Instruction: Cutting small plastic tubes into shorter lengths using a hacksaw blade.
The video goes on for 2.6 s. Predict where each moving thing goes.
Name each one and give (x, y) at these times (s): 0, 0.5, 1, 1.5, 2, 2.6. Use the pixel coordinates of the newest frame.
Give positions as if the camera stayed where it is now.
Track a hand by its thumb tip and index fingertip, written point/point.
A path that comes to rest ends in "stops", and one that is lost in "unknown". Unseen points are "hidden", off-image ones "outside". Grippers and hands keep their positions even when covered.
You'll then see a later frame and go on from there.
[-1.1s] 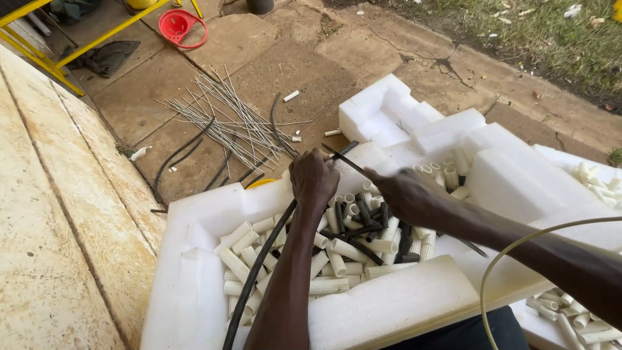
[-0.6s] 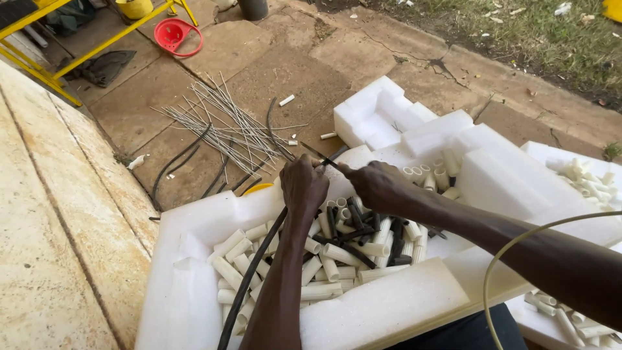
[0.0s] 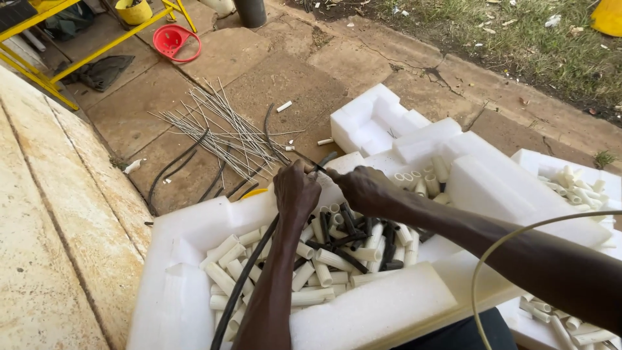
thin dark hacksaw blade: (320, 168) (316, 164) (336, 173) (347, 181) (318, 160) (326, 166)
right hand: (339, 182)/(336, 189) (335, 181)/(333, 178) (355, 195)/(356, 203) (375, 208)/(361, 198) (337, 184)/(325, 169) (348, 178)/(333, 166)

